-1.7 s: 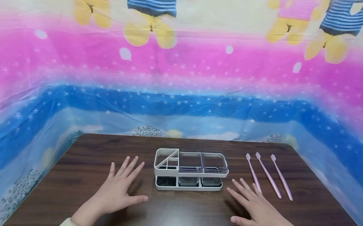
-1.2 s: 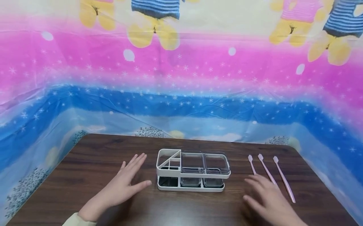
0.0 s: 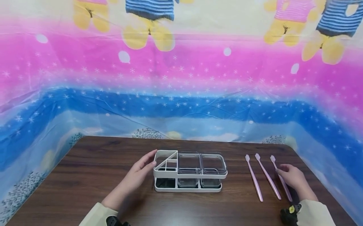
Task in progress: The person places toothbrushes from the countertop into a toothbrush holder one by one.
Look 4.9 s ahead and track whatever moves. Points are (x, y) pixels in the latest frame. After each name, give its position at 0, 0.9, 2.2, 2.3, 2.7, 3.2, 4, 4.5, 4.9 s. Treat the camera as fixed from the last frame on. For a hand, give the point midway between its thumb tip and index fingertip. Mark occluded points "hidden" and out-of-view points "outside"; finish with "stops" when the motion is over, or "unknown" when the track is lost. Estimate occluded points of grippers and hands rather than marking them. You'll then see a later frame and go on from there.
pink toothbrush: (281, 178) (282, 179) (248, 141) (239, 139) (209, 130) (184, 133) (171, 154) (170, 160) (169, 161)
right hand: (271, 164) (271, 168) (240, 131) (232, 128) (204, 120) (180, 124) (166, 148) (166, 153) (164, 153)

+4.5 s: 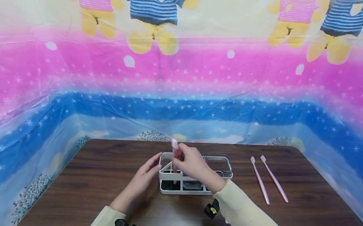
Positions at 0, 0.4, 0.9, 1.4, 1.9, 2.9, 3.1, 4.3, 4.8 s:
right hand: (170, 155) (169, 156) (169, 156) (188, 147) (239, 146) (264, 160) (262, 163) (261, 167) (262, 166)

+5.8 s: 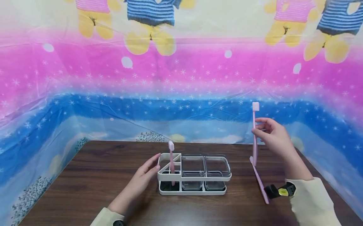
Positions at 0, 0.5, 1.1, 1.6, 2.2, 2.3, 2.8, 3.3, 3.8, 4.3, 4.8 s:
pink toothbrush: (255, 134) (227, 128) (201, 134) (189, 143) (181, 157) (180, 159) (179, 165) stops
right hand: (246, 124) (220, 119) (198, 125) (188, 134) (179, 149) (178, 150) (177, 156) (177, 155) (176, 155) (191, 145) (235, 144)

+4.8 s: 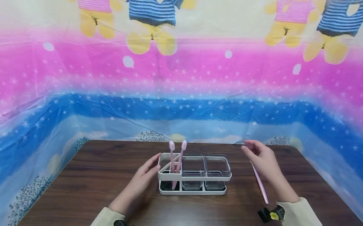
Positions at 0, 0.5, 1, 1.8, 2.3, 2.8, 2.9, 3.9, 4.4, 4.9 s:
pink toothbrush: (259, 180) (259, 180) (259, 180) (260, 179) (262, 176) (262, 173) (262, 169) (248, 127) (221, 126) (200, 133)
right hand: (236, 143) (253, 153) (252, 162) (248, 166) (248, 168) (249, 165) (250, 162) (230, 127) (213, 122) (194, 129)

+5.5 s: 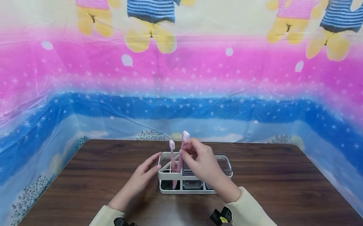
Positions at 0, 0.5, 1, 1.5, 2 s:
pink toothbrush: (181, 156) (178, 169) (179, 170) (180, 170) hidden
right hand: (178, 149) (174, 161) (174, 162) (175, 163) unknown

